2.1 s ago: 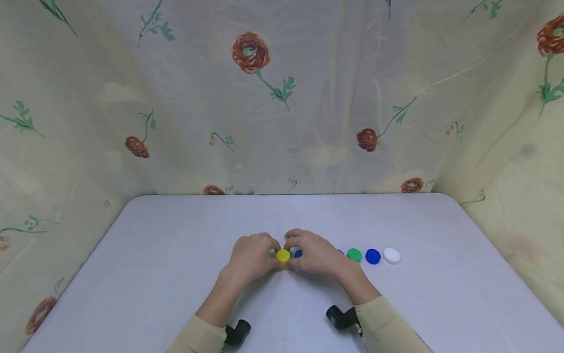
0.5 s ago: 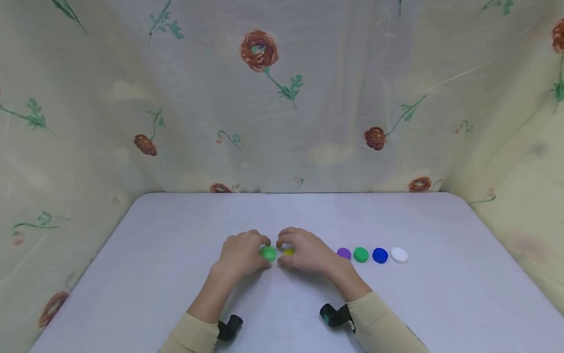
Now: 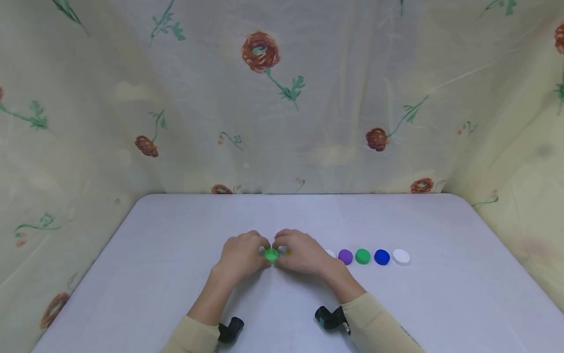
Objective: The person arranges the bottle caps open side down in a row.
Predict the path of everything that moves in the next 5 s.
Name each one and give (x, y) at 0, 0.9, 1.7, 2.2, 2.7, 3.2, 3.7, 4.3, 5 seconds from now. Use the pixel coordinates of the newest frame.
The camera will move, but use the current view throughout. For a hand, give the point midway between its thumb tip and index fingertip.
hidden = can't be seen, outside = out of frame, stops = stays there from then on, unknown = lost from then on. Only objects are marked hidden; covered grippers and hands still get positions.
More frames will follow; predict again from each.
light green bottle cap: (271, 255) (271, 256) (272, 246) (270, 242) (270, 243) stops

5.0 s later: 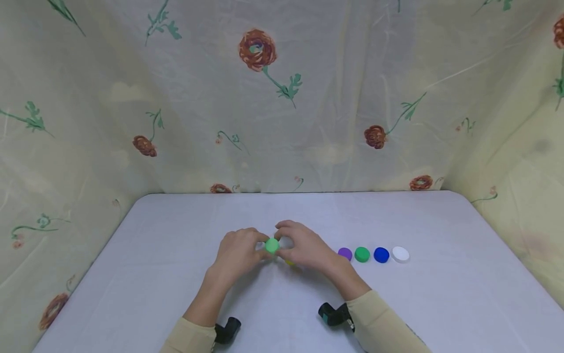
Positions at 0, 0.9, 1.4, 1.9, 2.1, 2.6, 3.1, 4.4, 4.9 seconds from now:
light green bottle cap: (272, 245) (274, 252) (274, 256) stops
left hand: (278, 244) (278, 250) (279, 253) (273, 252) (269, 252) (259, 251) (254, 252) (258, 248) (257, 247)
right hand: (282, 242) (285, 250) (284, 252) (280, 251) (278, 251) (271, 249) (262, 251) (261, 248) (261, 243)

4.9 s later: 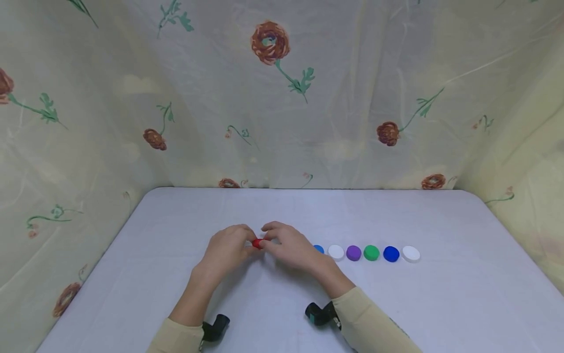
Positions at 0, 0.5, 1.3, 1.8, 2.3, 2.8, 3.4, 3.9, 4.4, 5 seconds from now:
red bottle cap: (258, 243) (258, 242) (262, 241) (262, 241) (261, 243) (261, 244) (263, 250) (265, 252) stops
left hand: (265, 243) (265, 244) (267, 238) (269, 237) (267, 241) (267, 242) (269, 247) (268, 250) (268, 249) (273, 232)
right hand: (269, 239) (271, 240) (274, 238) (275, 237) (271, 242) (271, 242) (275, 247) (277, 247) (278, 245) (307, 220)

